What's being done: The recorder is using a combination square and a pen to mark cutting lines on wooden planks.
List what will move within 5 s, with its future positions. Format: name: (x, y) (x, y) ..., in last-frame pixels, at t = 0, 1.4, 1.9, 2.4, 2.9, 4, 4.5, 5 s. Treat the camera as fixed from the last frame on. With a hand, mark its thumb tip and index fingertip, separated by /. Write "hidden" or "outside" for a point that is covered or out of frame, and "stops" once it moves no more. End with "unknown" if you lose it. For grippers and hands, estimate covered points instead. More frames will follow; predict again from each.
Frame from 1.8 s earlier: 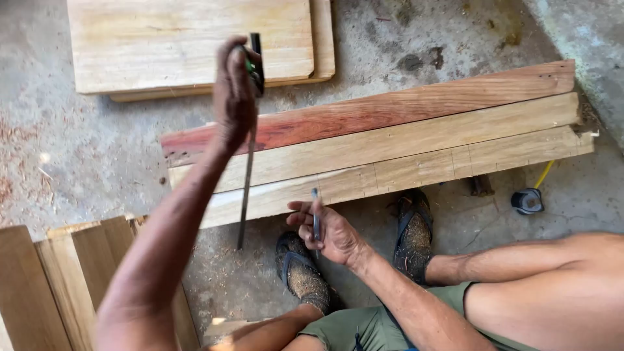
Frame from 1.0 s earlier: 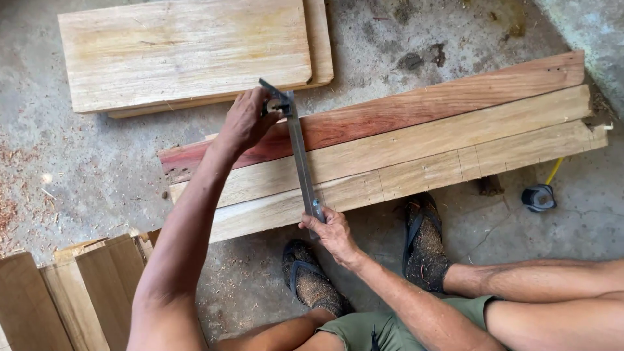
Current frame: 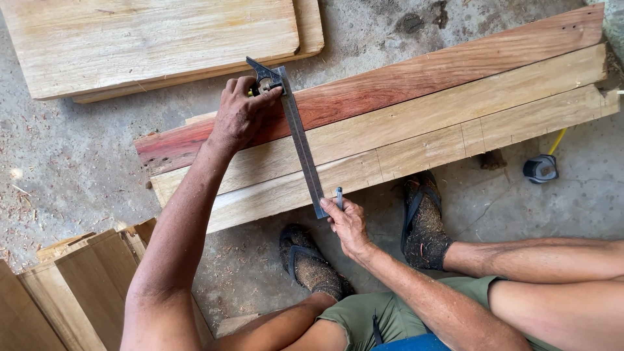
blue-grey pen: (339, 199) (309, 105) (318, 137) (333, 187) (363, 181) (348, 203) (353, 159) (319, 146)
left hand: (267, 102)/(280, 90) (287, 130)/(276, 94) (288, 130)/(276, 93) (288, 130)/(275, 92) (280, 124)/(272, 93) (274, 103)/(280, 91) (295, 135)/(280, 91) (294, 137)/(277, 90)
right hand: (323, 202)/(322, 206) (296, 105)/(293, 98) (307, 136)/(302, 133) (322, 185)/(315, 177) (346, 179)/(342, 180) (328, 207)/(328, 207) (337, 146)/(335, 153) (306, 144)/(305, 134)

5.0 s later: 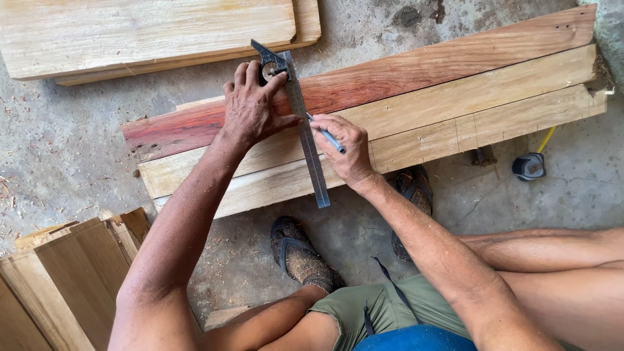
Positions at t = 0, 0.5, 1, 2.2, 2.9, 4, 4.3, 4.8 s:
metal combination square: (302, 120) (303, 122) (339, 112) (338, 107) (337, 110) (337, 110) (338, 110) (344, 105)
blue-grey pen: (328, 136) (376, 155) (387, 193) (378, 187) (411, 189) (367, 128) (374, 139) (388, 182)
left hand: (299, 124)/(284, 75) (285, 116)/(282, 78) (306, 81)/(322, 65) (298, 79)/(323, 61) (330, 103)/(321, 65) (331, 111)/(321, 65) (332, 111)/(321, 64) (310, 80)/(327, 59)
right hand: (315, 133)/(314, 122) (351, 147)/(346, 149) (369, 188)/(365, 188) (358, 184)/(356, 184) (399, 176)/(384, 177) (354, 121)/(354, 112) (359, 132)/(359, 124) (371, 179)/(368, 182)

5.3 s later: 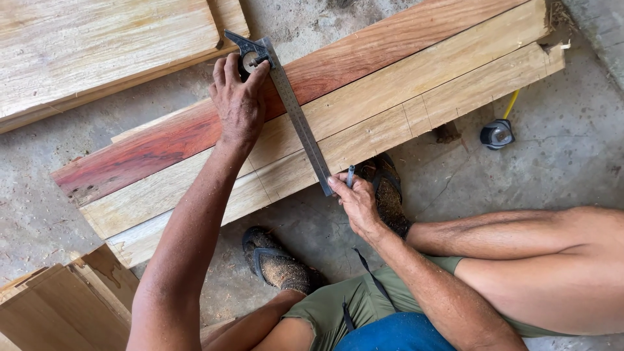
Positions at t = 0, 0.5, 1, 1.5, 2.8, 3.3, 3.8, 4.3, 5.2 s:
metal combination square: (293, 108) (293, 108) (293, 109) (289, 112) (289, 106) (287, 106) (321, 90) (312, 82) (287, 99)
blue-grey pen: (350, 178) (349, 176) (348, 177) (347, 103) (337, 154) (387, 152) (373, 155) (373, 164) (342, 170)
left hand: (249, 88)/(263, 63) (248, 88)/(264, 62) (266, 90)/(266, 61) (286, 113)/(262, 64) (286, 113)/(261, 62) (283, 109)/(260, 60) (277, 59)/(295, 41) (267, 35)/(277, 23) (247, 64)/(252, 56)
right hand: (331, 180)/(329, 182) (331, 180)/(330, 184) (329, 180)/(329, 185) (349, 89)/(328, 101) (327, 157)/(319, 147) (373, 146)/(363, 156) (358, 156)/(354, 159) (350, 168)/(350, 162) (323, 174)/(321, 170)

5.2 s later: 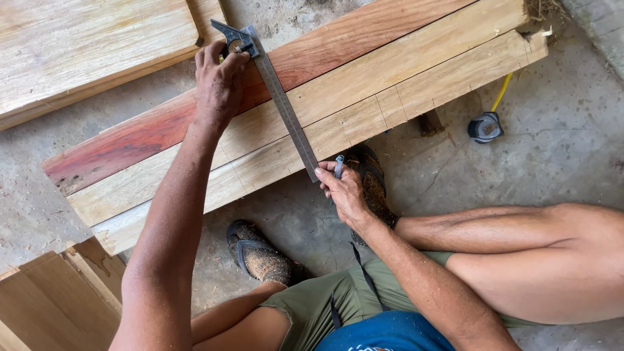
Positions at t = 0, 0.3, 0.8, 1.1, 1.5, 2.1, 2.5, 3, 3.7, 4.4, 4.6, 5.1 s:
metal combination square: (280, 98) (278, 97) (278, 96) (279, 98) (279, 98) (278, 99) (276, 104) (278, 105) (280, 103) (305, 85) stops
blue-grey pen: (338, 168) (337, 170) (336, 167) (336, 167) (335, 166) (338, 164) (330, 115) (301, 110) (320, 116) (360, 153) stops
left hand: (240, 65)/(245, 57) (242, 63)/(243, 59) (242, 64)/(245, 56) (242, 66)/(246, 58) (243, 68)/(246, 61) (272, 102)/(244, 58) (272, 109)/(243, 62) (274, 108)/(243, 64) (272, 106)/(246, 61) (272, 50)/(273, 43) (274, 50)/(275, 42) (276, 46)/(276, 39)
right hand: (319, 172)/(317, 168) (317, 173)/(316, 169) (317, 170)/(315, 168) (317, 170)/(316, 169) (317, 169)/(316, 168) (316, 170)/(317, 170) (332, 96)/(316, 111) (287, 107)/(285, 98) (298, 118)/(297, 111) (341, 155)/(339, 153) stops

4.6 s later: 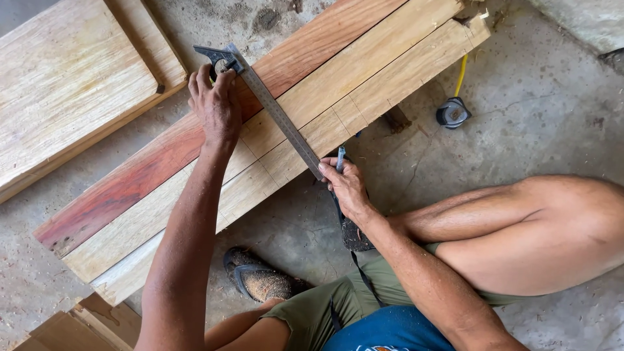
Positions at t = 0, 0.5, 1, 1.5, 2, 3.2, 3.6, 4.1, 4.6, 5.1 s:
blue-grey pen: (340, 161) (338, 159) (338, 159) (337, 159) (354, 148) (305, 114) (308, 119) (322, 105) outside (384, 148)
left hand: (234, 82)/(233, 74) (235, 78)/(234, 71) (235, 77)/(233, 70) (255, 89)/(232, 71) (272, 112)/(231, 67) (273, 110)/(234, 66) (273, 109)/(234, 65) (273, 109)/(233, 63) (242, 84)/(231, 67) (233, 79)/(234, 70)
right hand: (321, 167)/(319, 164) (320, 165)/(319, 164) (320, 165)/(318, 165) (318, 165)/(317, 165) (336, 147)/(331, 152) (288, 109)/(285, 100) (291, 115)/(287, 106) (304, 101)/(301, 92) outside (375, 156)/(374, 157)

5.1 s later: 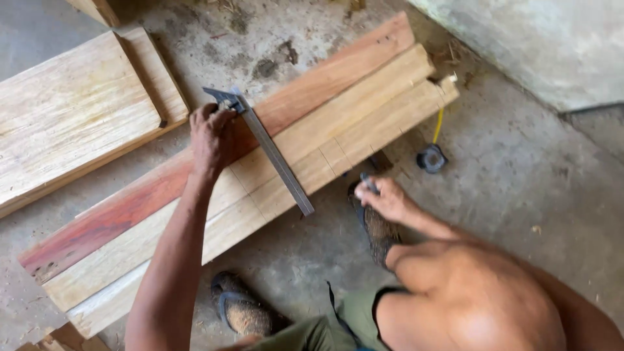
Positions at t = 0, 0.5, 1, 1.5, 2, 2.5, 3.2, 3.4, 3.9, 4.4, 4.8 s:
metal combination square: (267, 144) (279, 135) (280, 133) (280, 131) (281, 131) (281, 131) (282, 132) (282, 132) (281, 129) (278, 135) (278, 133)
blue-grey pen: (370, 185) (345, 189) (339, 184) (338, 179) (339, 179) (340, 180) (341, 180) (341, 179) (342, 177) (293, 100) (281, 101)
left hand: (233, 122)/(234, 114) (247, 111)/(246, 102) (247, 110)/(247, 100) (244, 111)/(248, 101) (244, 111)/(249, 99) (242, 115)/(247, 101) (240, 116)/(249, 100) (240, 115)/(248, 100) (278, 136)/(247, 96) (273, 138)/(242, 101) (274, 138)/(241, 100)
right hand: (361, 193)/(361, 193) (329, 193)/(327, 193) (321, 191)/(320, 191) (322, 187)/(323, 190) (323, 187)/(323, 190) (323, 187)/(323, 191) (323, 187)/(323, 190) (322, 187)/(322, 189) (327, 184)/(329, 191) (281, 100)/(278, 96) (273, 104)/(267, 100)

